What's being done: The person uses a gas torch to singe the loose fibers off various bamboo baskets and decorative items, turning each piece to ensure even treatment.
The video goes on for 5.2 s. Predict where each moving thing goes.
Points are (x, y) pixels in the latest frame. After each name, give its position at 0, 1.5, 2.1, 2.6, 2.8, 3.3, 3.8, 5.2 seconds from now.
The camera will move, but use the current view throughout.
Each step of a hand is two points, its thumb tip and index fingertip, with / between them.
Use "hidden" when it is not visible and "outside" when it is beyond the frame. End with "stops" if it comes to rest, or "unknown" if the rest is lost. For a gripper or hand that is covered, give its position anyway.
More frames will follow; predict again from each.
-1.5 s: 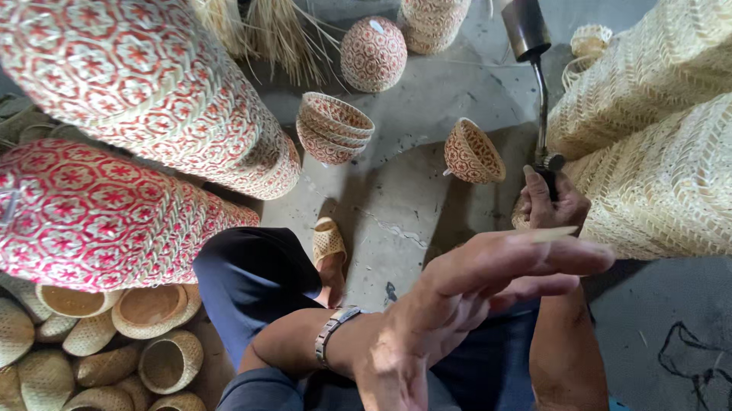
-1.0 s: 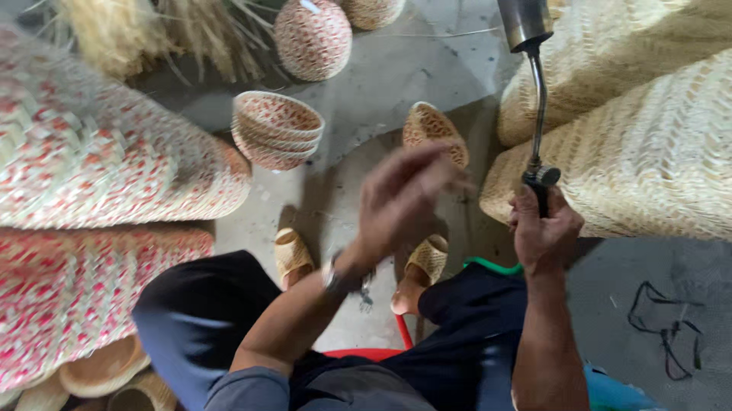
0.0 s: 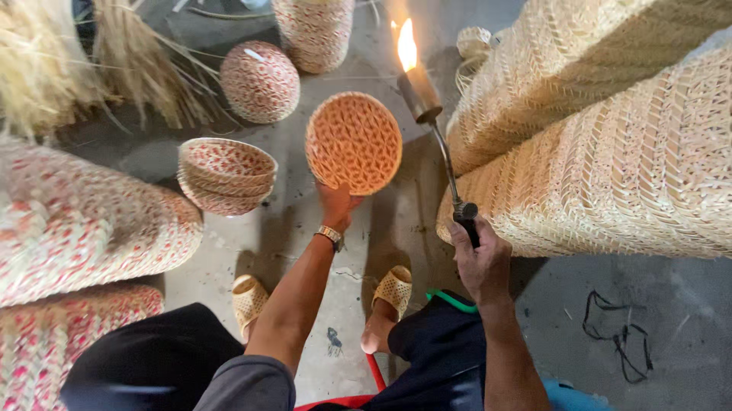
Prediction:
gas torch: (444, 154) (359, 222) (431, 183) (451, 151) (413, 175) (348, 268) (358, 272) (421, 183)
red-patterned woven bamboo dome basket: (353, 143) (316, 206) (311, 210) (359, 283) (354, 298) (302, 204) (227, 189) (343, 275)
left hand: (349, 182)/(330, 169) (288, 238)/(273, 201) (302, 256)/(301, 221) (274, 258)/(247, 212) (281, 275)/(292, 245) (271, 243)/(265, 222) (230, 241)/(198, 219) (267, 249)/(273, 249)
right hand: (451, 225)/(456, 223) (408, 293)/(414, 267) (420, 270)/(434, 264) (439, 235)/(452, 234) (423, 249)/(441, 239) (385, 321)/(391, 304) (393, 331)/(404, 312) (413, 261)/(442, 252)

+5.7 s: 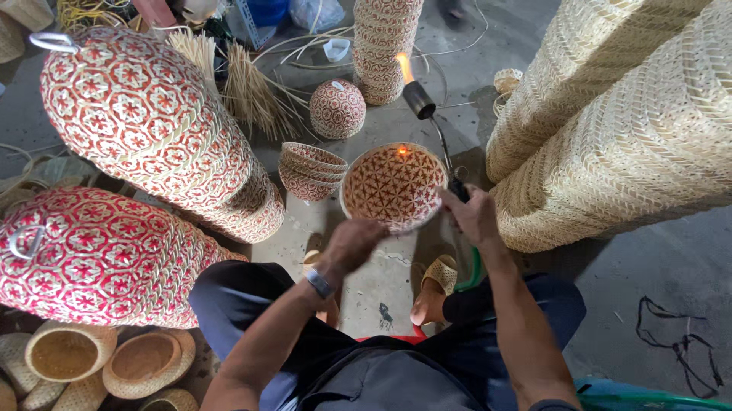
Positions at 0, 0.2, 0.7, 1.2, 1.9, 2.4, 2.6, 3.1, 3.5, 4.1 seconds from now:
gas torch: (443, 143) (458, 147) (434, 166) (443, 165) (444, 158) (421, 172) (431, 174) (447, 163) (438, 150) (502, 137)
red-patterned woven bamboo dome basket: (395, 188) (350, 156) (319, 149) (311, 133) (310, 123) (317, 129) (319, 127) (318, 115) (346, 138) (248, 55)
left hand: (378, 228)/(386, 228) (327, 171)/(334, 171) (278, 142)/(285, 143) (245, 139)/(257, 134) (269, 144)/(275, 151) (297, 153)/(301, 142) (293, 155)/(296, 142) (260, 134)/(272, 127) (316, 137)/(326, 136) (200, 95)/(205, 78)
right hand: (446, 192)/(455, 202) (468, 199)/(473, 213) (478, 206)/(489, 223) (484, 207)/(496, 224) (479, 205)/(488, 222) (458, 217)/(464, 228) (465, 215)/(471, 225) (489, 206)/(503, 226) (479, 188)/(477, 195) (513, 191)/(519, 212)

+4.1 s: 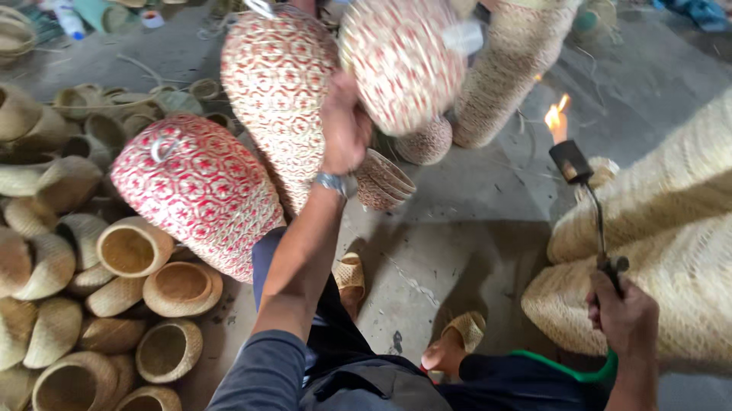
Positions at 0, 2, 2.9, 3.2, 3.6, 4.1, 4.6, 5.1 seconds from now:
gas torch: (599, 217) (549, 189) (521, 188) (513, 187) (516, 188) (512, 191) (483, 220) (491, 220)
red-patterned woven bamboo dome basket: (403, 63) hidden (271, 63) stops
red-patterned woven bamboo dome basket: (401, 159) (401, 159) (398, 190) (410, 236) (409, 239) (402, 243) (425, 200) (424, 187)
nested red-patterned bamboo dome baskets: (393, 171) (393, 171) (393, 189) (403, 230) (412, 235) (406, 250) stops
right hand: (592, 272)/(590, 296) (550, 240)/(553, 256) (526, 226)/(533, 231) (521, 228)/(527, 229) (522, 225)/(527, 228) (521, 231)/(528, 233) (502, 258)/(507, 255) (498, 263)/(509, 269)

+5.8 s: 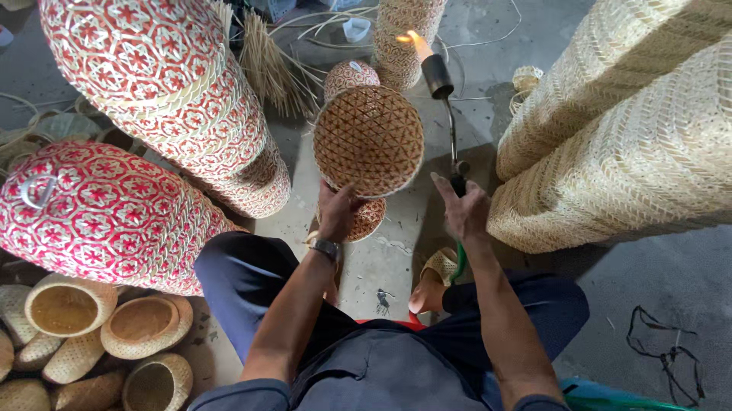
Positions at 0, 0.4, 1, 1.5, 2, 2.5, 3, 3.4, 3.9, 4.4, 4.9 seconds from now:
gas torch: (452, 129) (466, 119) (399, 162) (430, 143) (394, 143) (417, 172) (449, 129) (451, 124) (402, 171) (405, 176) (410, 183)
red-patterned woven bamboo dome basket: (368, 142) (403, 169) (376, 151) (358, 128) (371, 125) (349, 113) (366, 139) (401, 190) (370, 144) (345, 106) (338, 97)
left hand: (354, 181)/(338, 165) (356, 173)/(344, 166) (343, 165)/(342, 155) (330, 156)/(316, 137) (347, 156)/(325, 139) (336, 159)/(307, 137) (354, 187)/(340, 167) (349, 185)/(336, 172) (334, 170)/(327, 155) (320, 153)/(299, 130) (320, 148)/(296, 128)
right hand: (439, 179)/(450, 197) (453, 173)/(465, 184) (421, 202)/(428, 195) (439, 187)/(449, 189) (415, 184)/(425, 185) (435, 208)/(445, 212) (440, 185)/(457, 198) (446, 181)/(456, 183) (425, 207)/(432, 205) (430, 209)/(438, 207) (436, 218)/(443, 217)

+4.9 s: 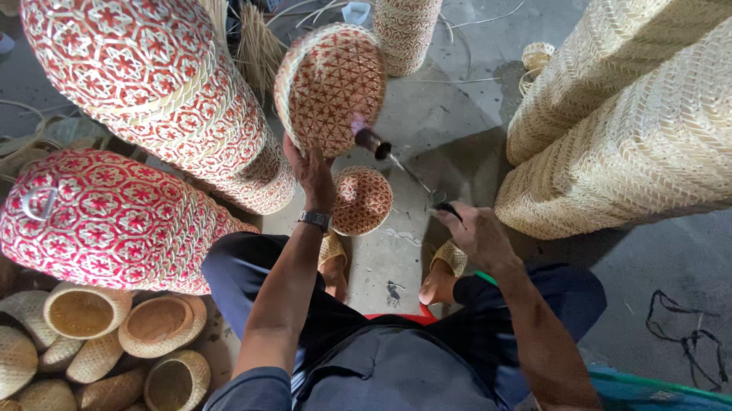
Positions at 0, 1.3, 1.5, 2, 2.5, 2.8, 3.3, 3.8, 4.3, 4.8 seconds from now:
gas torch: (409, 176) (458, 146) (458, 151) (488, 148) (467, 161) (442, 168) (452, 155) (466, 156) (454, 169) (438, 160)
red-patterned woven bamboo dome basket: (331, 91) (346, 112) (349, 125) (352, 157) (329, 131) (354, 137) (335, 149) (329, 136) (327, 127) (335, 129)
left hand: (315, 145)/(290, 126) (296, 111)/(296, 103) (302, 110)/(294, 106) (344, 109)/(346, 97) (340, 116)/(346, 93) (336, 129)/(332, 110) (283, 128)/(293, 130) (266, 135)/(274, 133) (271, 139)/(285, 131) (295, 141)/(304, 144)
right hand: (438, 211)/(446, 209) (484, 191)/(489, 206) (482, 191)/(488, 205) (513, 193)/(514, 215) (496, 202)/(501, 226) (475, 206)/(479, 223) (496, 189)/(505, 213) (506, 187)/(515, 213) (492, 199)/(498, 222) (475, 198)/(478, 215)

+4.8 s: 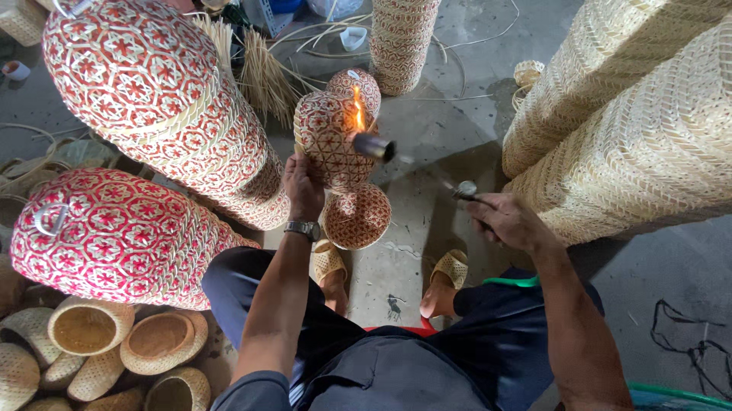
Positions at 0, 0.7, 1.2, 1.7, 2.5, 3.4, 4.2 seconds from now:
gas torch: (432, 169) (458, 172) (456, 179) (431, 164) (499, 141) (482, 143) (462, 134)
red-patterned woven bamboo dome basket: (130, 63) (130, 63) (130, 63) (130, 63) (208, 13) (151, 63) (142, 70)
red-patterned woven bamboo dome basket: (334, 140) (330, 125) (329, 121) (343, 136) hidden hidden hidden
left hand: (296, 153)/(304, 156) (280, 150)/(292, 136) (268, 131)/(280, 128) (311, 138)/(321, 132) (117, 57)/(114, 40) (57, 46)/outside (126, 29)/(72, 6)
right hand: (468, 204)/(472, 221) (493, 206)/(500, 231) (494, 205)/(504, 230) (480, 189)/(484, 206) (518, 182)/(521, 205) (504, 185)/(507, 209) (490, 174)/(494, 196)

